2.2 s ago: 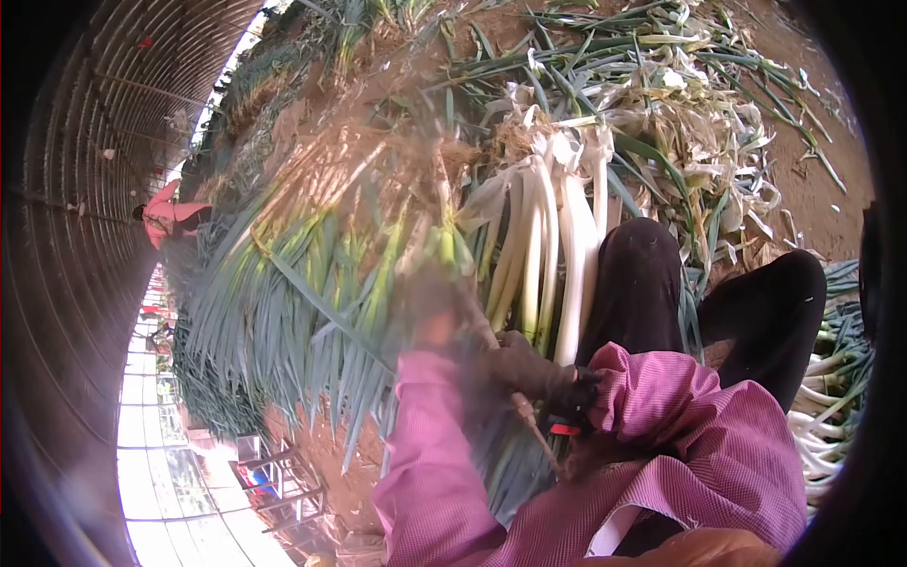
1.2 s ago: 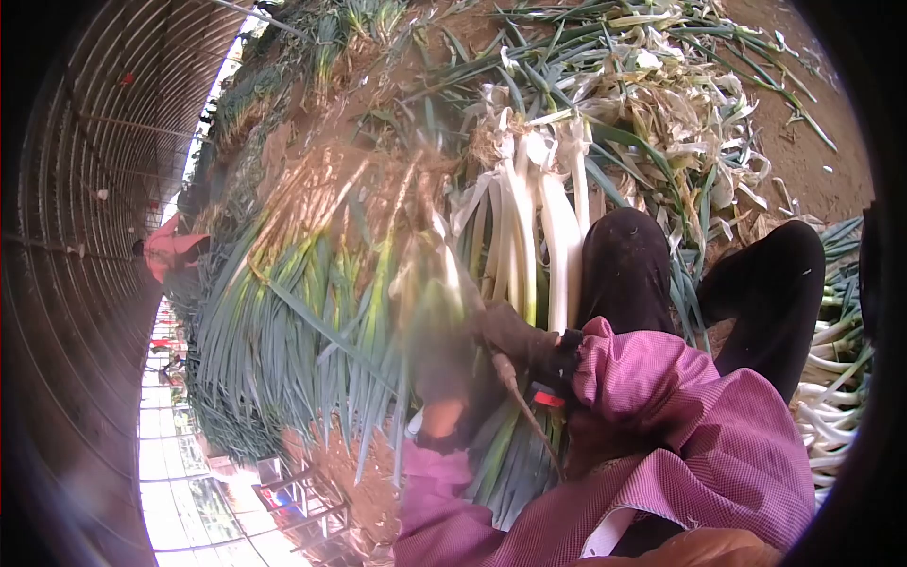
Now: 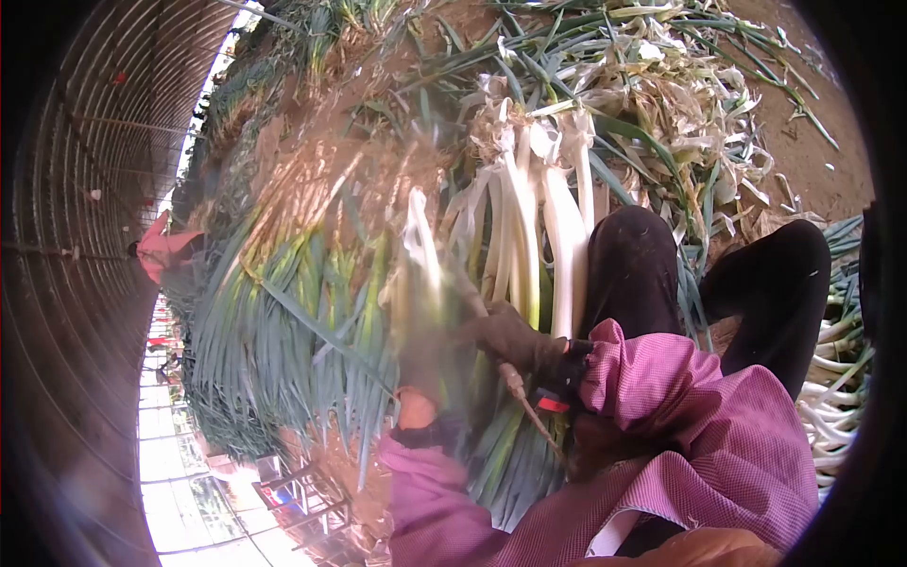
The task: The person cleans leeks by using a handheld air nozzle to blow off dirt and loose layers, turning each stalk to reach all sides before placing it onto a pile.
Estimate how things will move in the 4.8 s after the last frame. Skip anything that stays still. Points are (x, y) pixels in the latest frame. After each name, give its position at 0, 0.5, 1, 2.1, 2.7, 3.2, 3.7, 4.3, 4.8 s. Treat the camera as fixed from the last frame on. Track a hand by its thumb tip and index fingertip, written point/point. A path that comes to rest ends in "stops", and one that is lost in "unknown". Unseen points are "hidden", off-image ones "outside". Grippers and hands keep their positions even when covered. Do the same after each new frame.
air nozzle with hose: (486, 323) (480, 311) (499, 318) (586, 320) (481, 335) (480, 338) (473, 346) (468, 376) (465, 349)
leek with white stalk: (437, 298) (440, 315) (444, 330) (498, 299) (522, 320) stops
leek with thick stalk: hidden hidden hidden hidden (409, 315) (428, 326) (426, 322) (426, 302) (429, 287)
left hand: (442, 321)/(437, 315) (459, 378)/(463, 372) (446, 390)/(461, 389) (515, 364)/(505, 359) (478, 386)/(458, 358) (485, 344)/(469, 327) (418, 341)/(416, 343) (427, 331)/(415, 326) (435, 302)/(424, 304)
right hand: (468, 340)/(457, 334) (469, 334)/(465, 326) (476, 312)/(479, 329) (569, 316)/(573, 340) (460, 337)/(460, 334) (460, 352)/(470, 360) (464, 375)/(466, 369) (454, 396)/(453, 393) (446, 363)/(451, 363)

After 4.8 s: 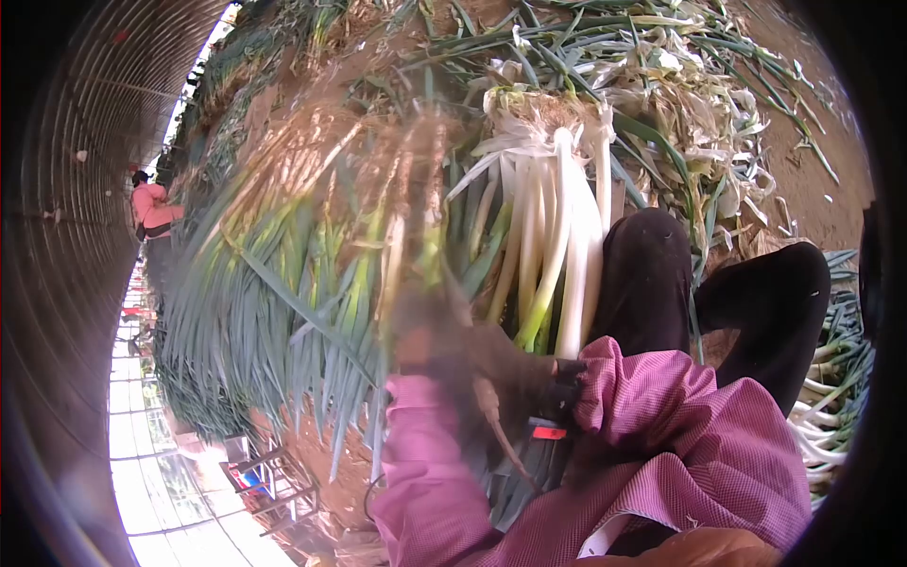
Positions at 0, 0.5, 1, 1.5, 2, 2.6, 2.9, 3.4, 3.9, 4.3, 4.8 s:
air nozzle with hose: (469, 340) (463, 363) (462, 374) (463, 335) (469, 290) (451, 219) (449, 234) (458, 291) (469, 267) (474, 254) (504, 266)
leek with thick stalk: (428, 269) (429, 268) (434, 267) (433, 267) (440, 260) (430, 260) (431, 272) (398, 264) (429, 273) (428, 283) (408, 291)
left hand: (433, 286)/(420, 288) (434, 292)/(421, 291) (436, 294)/(422, 289) (443, 307)/(427, 299) (458, 320)/(441, 310) (468, 326)/(440, 309) (470, 309)/(449, 289) (414, 292)/(398, 292) (463, 310)/(439, 304) (472, 314)/(454, 292) (430, 329)/(403, 330)
right hand: (447, 355)/(452, 354) (445, 381)/(443, 370) (447, 376)/(442, 376) (435, 333)/(436, 331) (455, 289)/(438, 276) (438, 224)/(433, 217) (440, 238)/(427, 232) (440, 312)/(430, 301) (447, 271)/(438, 256) (453, 268)/(452, 259) (490, 265)/(489, 281)

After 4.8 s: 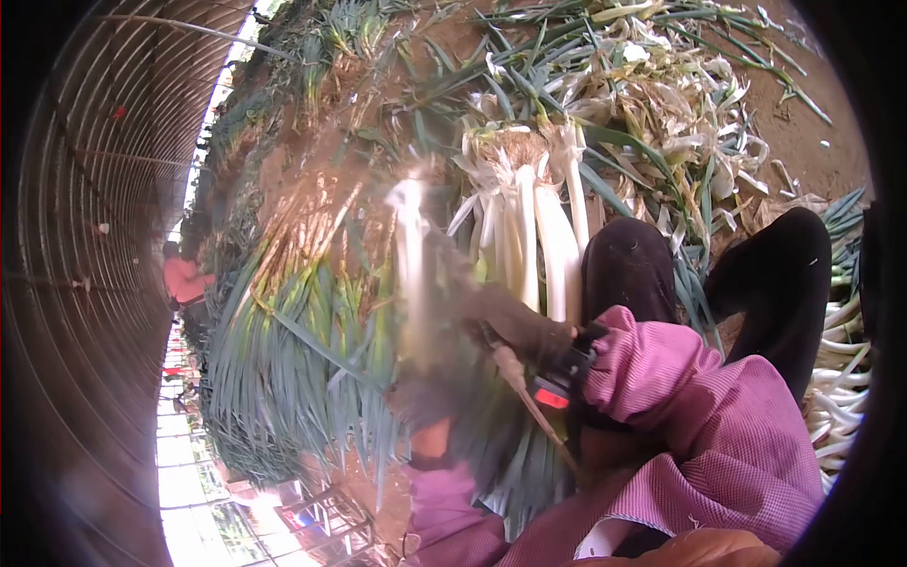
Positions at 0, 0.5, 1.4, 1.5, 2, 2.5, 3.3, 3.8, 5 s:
air nozzle with hose: (471, 309) (568, 352) (505, 255) (509, 255) (503, 234) (510, 250) (452, 336) (454, 361) (468, 351)
leek with thick stalk: (417, 333) (499, 341) (563, 307) stops
slender leek: (406, 318) (406, 318) (406, 318) (406, 318) hidden hidden (420, 329) (418, 339) (428, 305)
handful of loose leek leaves: hidden hidden (469, 287) (459, 277) (454, 83) (501, 98) stops
left hand: (436, 364)/(414, 368) (490, 368)/(476, 371) (486, 258)/(478, 256) (473, 260)/(463, 258) (454, 125)/(432, 112) (464, 201)/(456, 202) (414, 352)/(400, 348) (416, 360)/(403, 359) (426, 310)/(415, 308)
right hand: (458, 310)/(461, 323) (545, 340)/(553, 355) (478, 294)/(479, 285) (478, 296)/(484, 275) (476, 293)/(486, 273) (482, 303)/(484, 288) (437, 349)/(440, 354) (441, 374)/(444, 382) (455, 364)/(446, 363)

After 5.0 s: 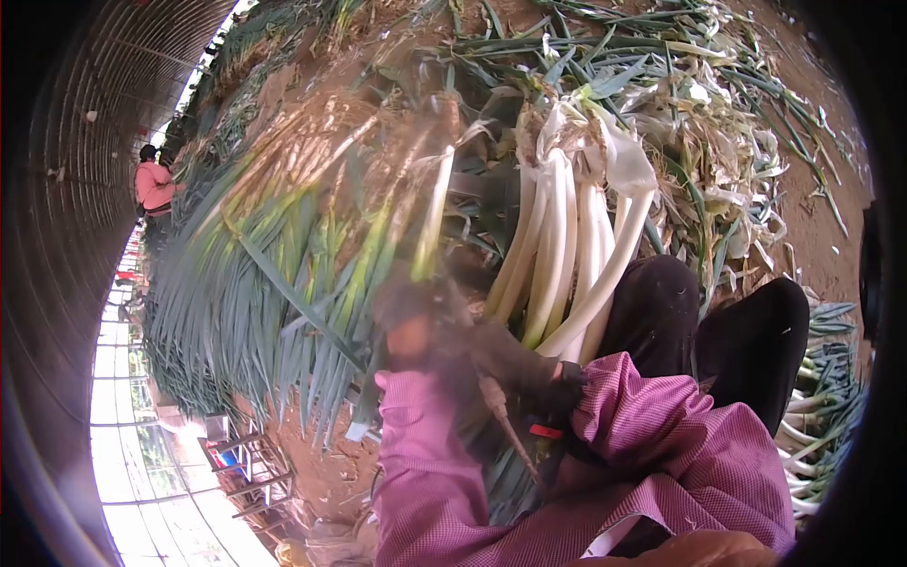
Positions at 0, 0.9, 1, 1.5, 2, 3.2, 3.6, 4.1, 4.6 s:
air nozzle with hose: (472, 343) (472, 329) (473, 329) (480, 322) (480, 318) (470, 276) (467, 306) (469, 298) (472, 291)
slender leek: (421, 272) (429, 303) (423, 292) (445, 298) (448, 297) (458, 301) (440, 283) (448, 279) (448, 279)
left hand: (429, 282)/(414, 275) (432, 342)/(416, 333) (434, 324)/(418, 317) (459, 338)/(445, 331) (465, 357)/(445, 344) (467, 358)/(458, 347) (442, 345)/(448, 341) (455, 347)/(457, 330) (459, 366)/(456, 343)
right hand: (454, 354)/(443, 350) (456, 343)/(445, 336) (455, 343)/(444, 335) (455, 330)/(449, 322) (457, 325)/(457, 312) (455, 267)/(453, 263) (462, 318)/(446, 310) (461, 304)/(443, 293) (462, 284)/(446, 276)

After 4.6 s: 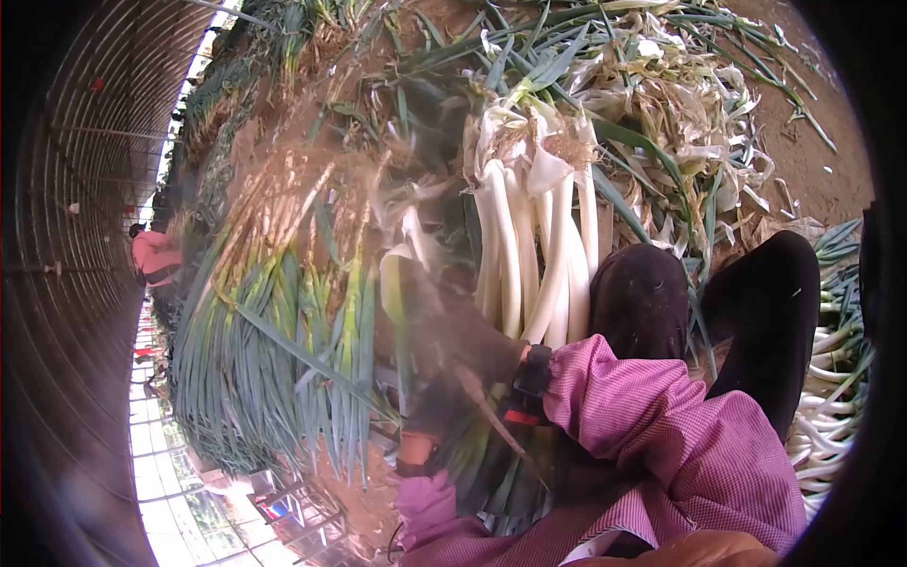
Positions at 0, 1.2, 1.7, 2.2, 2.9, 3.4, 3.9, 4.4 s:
air nozzle with hose: (442, 329) (453, 313) (454, 327) (434, 357) (452, 357) (450, 350) (442, 362) (442, 363)
slender leek: (429, 312) (422, 360) (443, 353) (447, 304) stops
thin leek with loose leaves: (350, 312) (350, 312) (350, 312) (351, 312) (404, 293) (408, 325) (403, 331) (389, 322)
left hand: (458, 393)/(451, 372) (456, 414)/(440, 390) (473, 373)/(463, 361) (362, 324)/(337, 322) (420, 321)/(405, 322) (437, 382)/(421, 377) (418, 367)/(401, 357) (412, 337)/(400, 328)
right hand: (432, 324)/(414, 320) (433, 332)/(430, 324) (430, 323)/(443, 340) (419, 391)/(424, 383) (426, 361)/(425, 348) (435, 359)/(420, 354) (432, 374)/(416, 374) (432, 383)/(424, 379)

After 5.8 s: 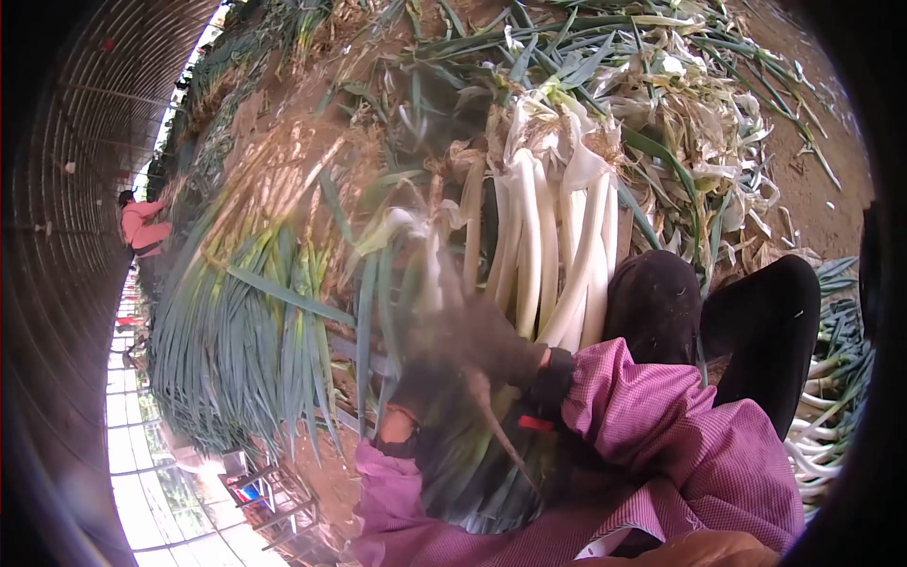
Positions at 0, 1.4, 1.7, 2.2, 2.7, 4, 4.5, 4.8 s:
air nozzle with hose: (462, 326) (450, 312) (453, 312) (450, 311) (464, 309) (470, 316) (478, 304) (470, 326)
thin leek with loose leaves: (431, 309) (432, 318) (432, 315) (431, 314) (429, 341) (457, 333) (455, 343) (452, 326)
left hand: (455, 357)/(448, 353) (442, 374)/(444, 371) (441, 370)/(444, 364) (441, 372)/(445, 371) (439, 384)/(440, 383) (458, 375)/(461, 371) (466, 388)/(466, 384) (447, 356)/(440, 354)
right hand: (447, 334)/(430, 327) (435, 319)/(418, 314) (443, 330)/(425, 317) (438, 319)/(423, 313) (439, 302)/(435, 284) (453, 281)/(454, 281) (463, 282)/(452, 268) (443, 315)/(452, 295)

